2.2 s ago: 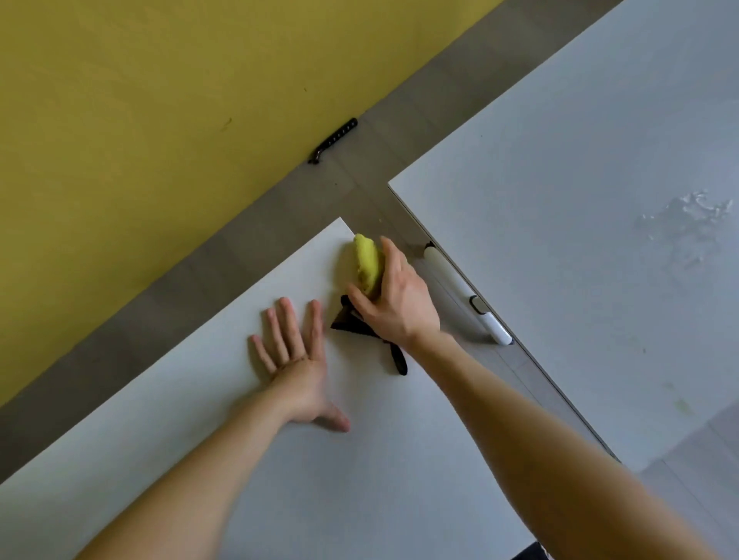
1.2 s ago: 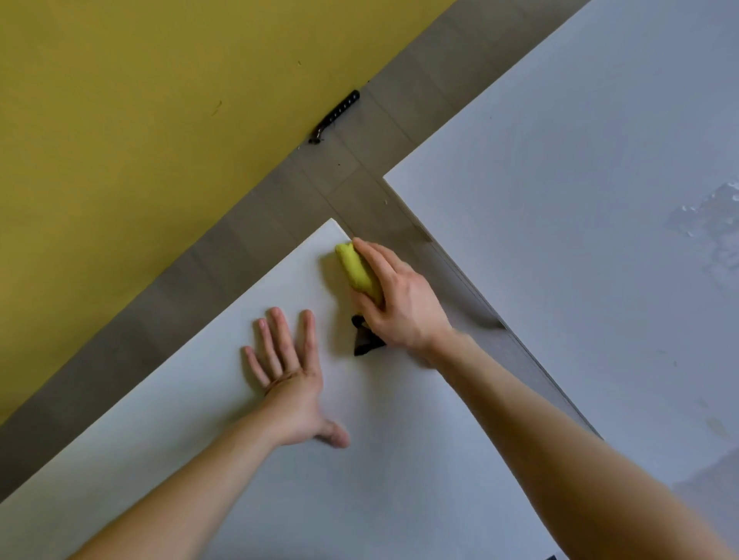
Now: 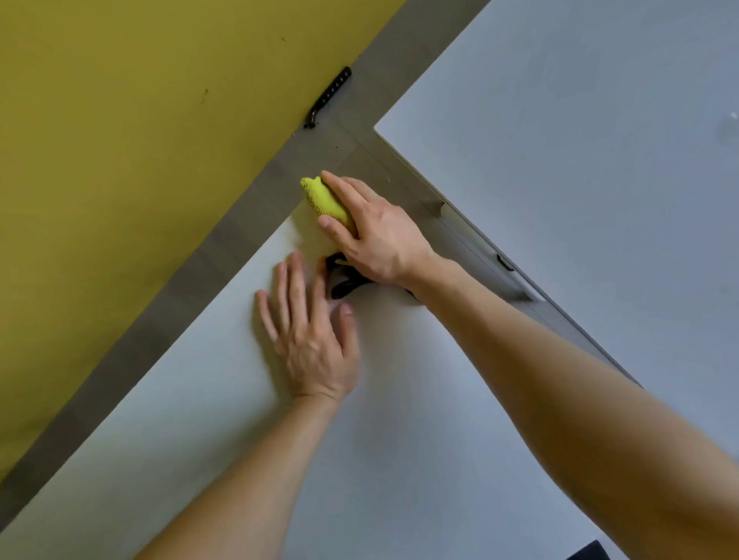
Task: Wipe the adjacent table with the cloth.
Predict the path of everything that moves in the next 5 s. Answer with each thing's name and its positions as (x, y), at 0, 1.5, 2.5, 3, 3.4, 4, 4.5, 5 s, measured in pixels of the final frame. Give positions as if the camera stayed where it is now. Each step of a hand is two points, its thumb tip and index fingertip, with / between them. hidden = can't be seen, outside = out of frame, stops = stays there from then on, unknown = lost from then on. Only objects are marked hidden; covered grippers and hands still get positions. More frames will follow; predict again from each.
yellow cloth with dark trim: (336, 216) (572, 453) (433, 310) (638, 531) outside outside outside outside
left hand: (339, 302)/(314, 266) (426, 397)/(410, 363) (427, 401)/(401, 367) (424, 393)/(408, 361) (433, 419)/(426, 374) (452, 541)/(476, 500) (453, 537)/(479, 501) (450, 535)/(477, 499)
right hand: (320, 215)/(326, 172) (551, 444)/(537, 383) (431, 314)/(423, 272) (634, 522)/(618, 471) outside/(666, 559) outside/(589, 540) outside outside

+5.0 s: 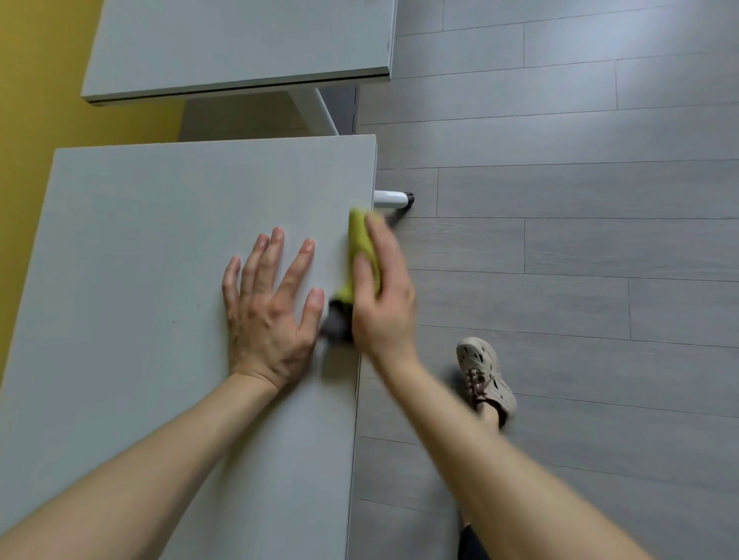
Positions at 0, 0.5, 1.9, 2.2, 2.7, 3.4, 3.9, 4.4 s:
yellow cloth with dark trim: (358, 271) (353, 218) outside (363, 342) (355, 419) (355, 400) (347, 499) outside
left hand: (313, 286)/(303, 238) (307, 285)/(295, 237) (290, 500)/(286, 446) (294, 508)/(287, 455) (295, 509)/(287, 455) (295, 509)/(289, 453) (295, 507)/(288, 452) (289, 511)/(285, 456)
right hand: (359, 254)/(367, 212) (354, 201)/(361, 164) (346, 549)/(352, 493) (366, 327)/(373, 280) (355, 402)/(360, 354) (355, 387)/(362, 338) (344, 490)/(347, 436) outside

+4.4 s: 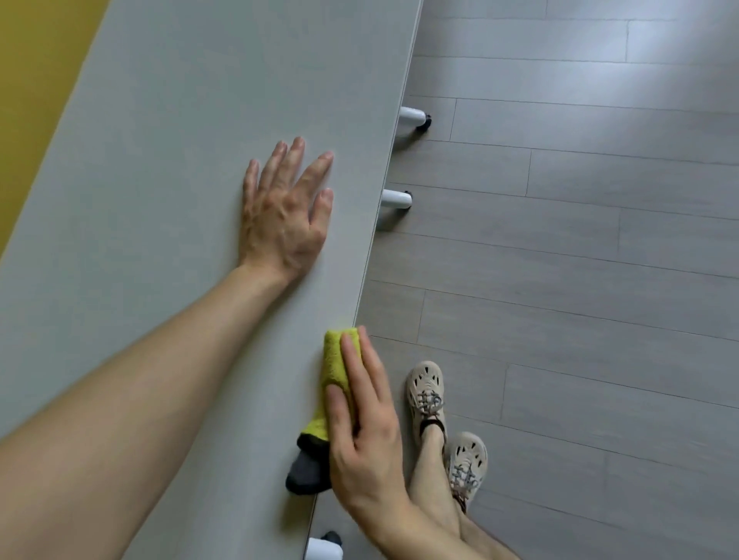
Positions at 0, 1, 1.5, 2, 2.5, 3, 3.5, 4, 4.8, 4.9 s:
yellow cloth with dark trim: (329, 404) (357, 268) (347, 311) (292, 527) outside (300, 556) (299, 547) outside outside outside
left hand: (324, 189)/(324, 152) (265, 431)/(263, 379) (266, 431)/(265, 377) (268, 429)/(266, 375) (269, 434)/(271, 375) outside stops
right hand: (331, 383)/(342, 331) (359, 256)/(372, 214) (349, 292)/(362, 247) (293, 500)/(298, 448) outside outside/(316, 499) (291, 551)/(313, 489) outside outside outside

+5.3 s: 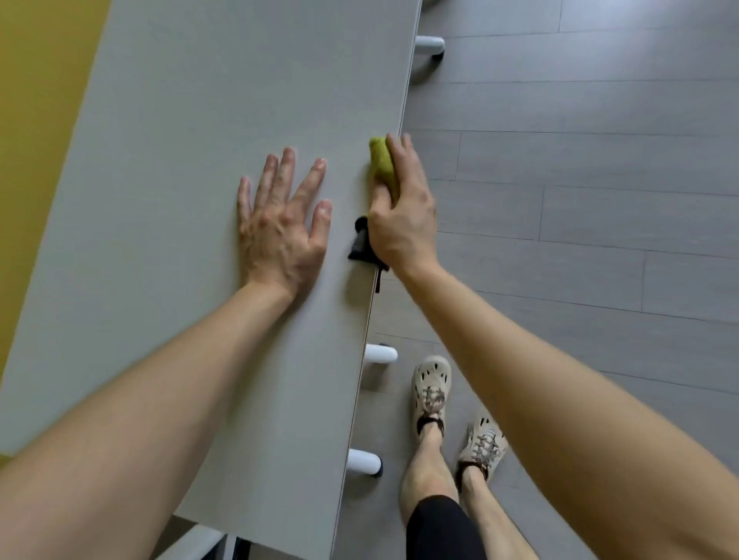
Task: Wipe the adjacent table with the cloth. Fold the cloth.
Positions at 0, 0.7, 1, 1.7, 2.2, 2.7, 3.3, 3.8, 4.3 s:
yellow cloth with dark trim: (381, 194) (384, 229) (335, 512) outside outside outside (28, 518) outside (104, 480)
left hand: (323, 202)/(317, 158) (320, 257)/(318, 243) (287, 493)/(275, 398) (295, 501)/(274, 396) (296, 488)/(276, 388) outside/(301, 507) outside outside (96, 469)/(96, 472)
right hand: (383, 187)/(390, 133) (377, 219)/(400, 170) (333, 496)/(350, 439) (326, 559)/(342, 512) (329, 549)/(339, 499) outside (87, 449)/(37, 452) outside (67, 400)/(54, 396)

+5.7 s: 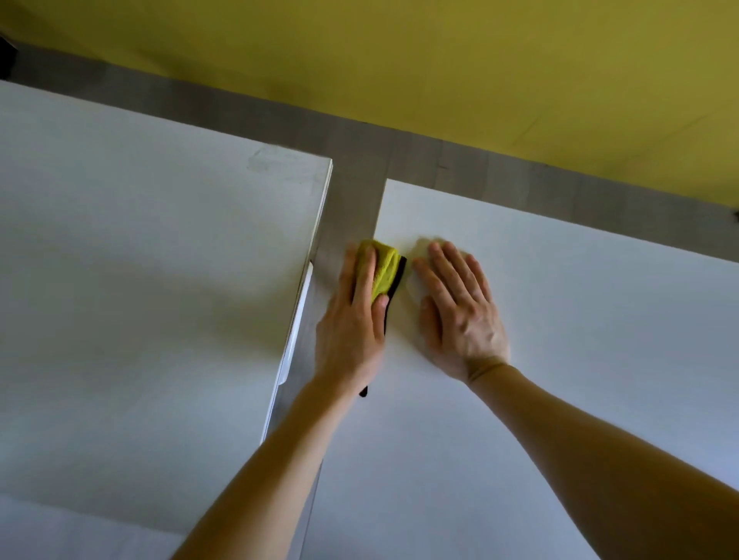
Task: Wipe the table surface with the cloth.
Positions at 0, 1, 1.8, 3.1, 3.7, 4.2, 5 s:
yellow cloth with dark trim: (381, 277) (373, 317) (362, 346) (329, 499) (390, 217) (479, 290) (416, 205)
left hand: (385, 292)/(373, 248) (378, 329)/(359, 285) (370, 354)/(352, 308) (333, 520)/(311, 460) (389, 234)/(378, 189) (446, 255)/(428, 203) (373, 276)/(354, 260)
right hand: (429, 290)/(427, 253) (431, 291)/(431, 253) (429, 291)/(429, 258) (421, 347)/(432, 302) (422, 348)/(436, 306) (517, 287)/(534, 255) (390, 207)/(419, 183)

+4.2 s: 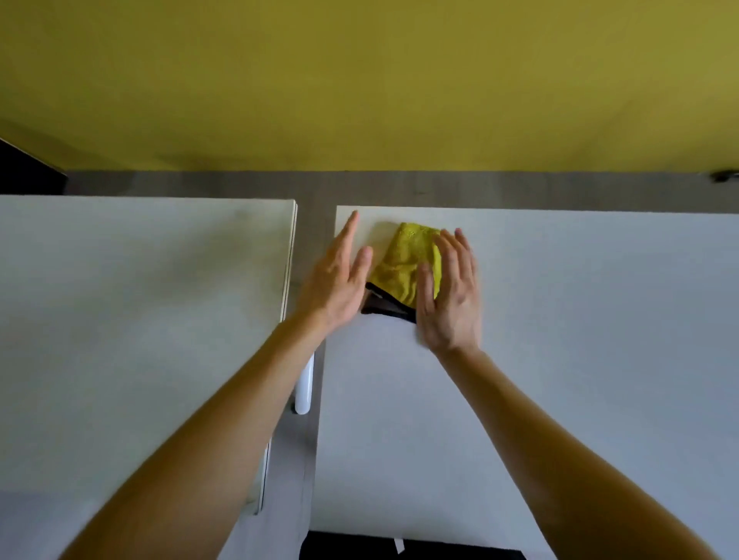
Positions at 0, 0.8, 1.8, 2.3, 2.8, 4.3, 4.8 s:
yellow cloth with dark trim: (406, 268) (362, 220) (348, 217) (358, 217) (468, 220) (481, 220) (626, 220)
left hand: (373, 246)/(358, 213) (338, 279)/(326, 273) (352, 279)/(330, 258) (354, 279)/(332, 260) (355, 282)/(332, 259) (467, 285)/(444, 258) (470, 281)/(445, 255)
right hand: (429, 258)/(443, 233) (341, 224)/(362, 203) (329, 221)/(337, 206) (340, 218)/(351, 206) (453, 216)/(466, 211) (466, 215)/(473, 212) (610, 213)/(624, 214)

